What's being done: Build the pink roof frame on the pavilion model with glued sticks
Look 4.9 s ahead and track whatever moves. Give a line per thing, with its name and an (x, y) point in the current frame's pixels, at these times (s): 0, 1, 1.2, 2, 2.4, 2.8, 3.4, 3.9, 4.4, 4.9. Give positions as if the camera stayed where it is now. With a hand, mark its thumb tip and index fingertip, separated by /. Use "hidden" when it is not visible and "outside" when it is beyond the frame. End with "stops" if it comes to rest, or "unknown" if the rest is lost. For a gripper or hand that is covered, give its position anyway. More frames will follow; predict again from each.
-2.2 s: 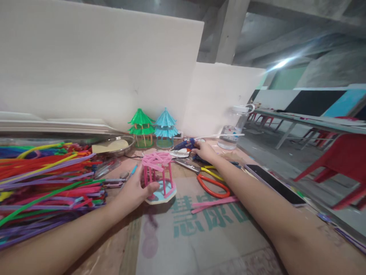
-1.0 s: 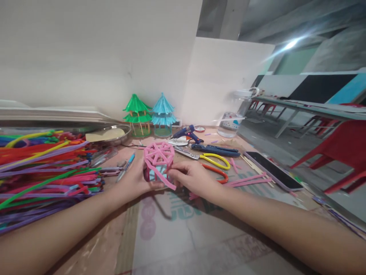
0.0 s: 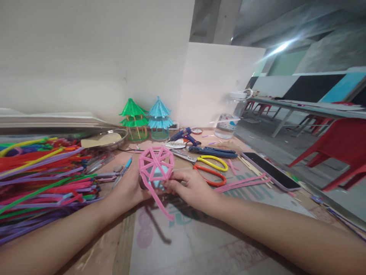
left hand: (165, 188)/(162, 162) (151, 167)/(148, 148) (153, 169)/(148, 148) (158, 177)/(152, 152) (159, 179)/(158, 156) (159, 180)/(158, 156) (153, 169)/(155, 159) (150, 171)/(145, 155) (159, 180)/(156, 159) unknown
right hand: (165, 182)/(163, 192) (165, 176)/(168, 179) (166, 176)/(167, 180) (166, 176)/(163, 183) (164, 181)/(163, 187) (164, 180)/(164, 187) (171, 167)/(167, 172) (169, 173)/(166, 175) (166, 178)/(162, 182) (168, 177)/(162, 180)

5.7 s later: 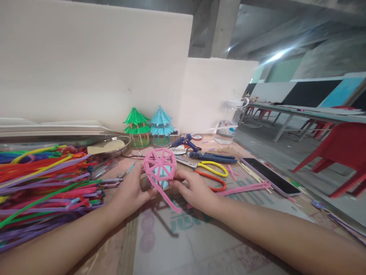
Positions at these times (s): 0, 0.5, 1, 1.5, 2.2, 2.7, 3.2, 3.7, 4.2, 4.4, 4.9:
pink pavilion model with light blue base: (160, 170) (163, 172) (159, 172) (159, 177) (163, 169) (164, 169) (165, 169) (166, 170) (164, 172) (164, 173) (160, 175)
left hand: (159, 185)/(156, 166) (156, 177)/(150, 158) (152, 170)/(155, 159) (155, 173)/(160, 167) (156, 171)/(154, 178) (154, 171)/(156, 177) (155, 175)/(155, 181) (157, 179)/(157, 186) (153, 168)/(158, 164) (155, 169)/(158, 166) (157, 173)/(159, 171)
right hand: (171, 182)/(164, 183) (170, 176)/(172, 184) (175, 171)/(179, 176) (170, 181)/(172, 184) (174, 175)/(173, 177) (175, 174)/(171, 176) (175, 172)/(172, 173) (178, 169)/(177, 171) (182, 166)/(182, 168) (174, 186)/(165, 177) (177, 174)/(169, 175)

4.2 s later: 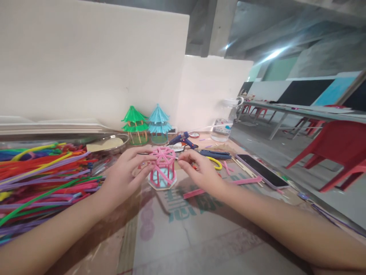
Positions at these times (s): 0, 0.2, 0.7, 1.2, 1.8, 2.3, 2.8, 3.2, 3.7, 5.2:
pink pavilion model with light blue base: (162, 168) (162, 169) (158, 170) (158, 170) (159, 169) (158, 169) (157, 171) stops
dark blue hot glue gun: (182, 139) (182, 139) (182, 139) (182, 139) (182, 139) (182, 139) (182, 139) (181, 136) (201, 154) (186, 180)
left hand: (152, 164)/(157, 160) (154, 165)/(157, 162) (155, 168)/(157, 167) (156, 169)/(156, 165) (153, 168)/(159, 162) (149, 166)/(157, 168) (149, 169)/(154, 170) (147, 168)/(153, 171) (148, 168)/(151, 169) (154, 166)/(154, 166)
right hand: (179, 162)/(179, 164) (172, 180)/(163, 172) (174, 170)/(167, 171) (172, 168)/(169, 168) (172, 174)/(171, 177) (190, 145)/(192, 157) (185, 148)/(184, 140) (180, 142)/(181, 139) (189, 160)/(187, 160) (180, 188)/(187, 187)

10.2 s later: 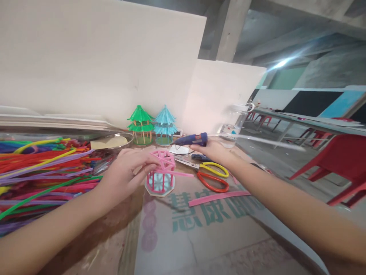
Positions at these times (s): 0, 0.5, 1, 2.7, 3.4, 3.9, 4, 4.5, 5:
pink pavilion model with light blue base: (161, 173) (161, 172) (166, 169) (132, 167) (152, 176) (156, 176) (157, 176) (162, 177) (161, 177)
left hand: (156, 164)/(160, 166) (161, 185)/(160, 158) (162, 176)/(167, 160) (142, 156)/(150, 157) (159, 169)/(159, 162) unknown

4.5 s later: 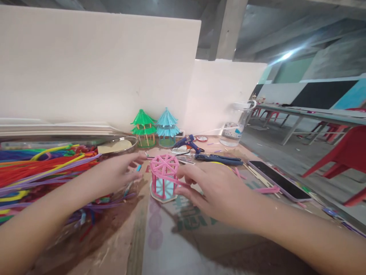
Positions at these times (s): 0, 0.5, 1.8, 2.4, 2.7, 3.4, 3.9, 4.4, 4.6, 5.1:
left hand: (148, 176)/(153, 162) (163, 179)/(173, 165) (163, 176)/(168, 174) (162, 175)/(167, 175) (161, 173)/(170, 175) (163, 173)/(169, 173) (162, 172)/(167, 176) stops
right hand: (175, 187)/(177, 180) (183, 181)/(178, 184) (179, 173)/(172, 166) (178, 173)/(169, 168) (176, 172)/(169, 170) (177, 175)/(169, 173) (177, 176)/(171, 173) (184, 161)/(186, 165) (197, 150)/(199, 154) (191, 151)/(192, 144)

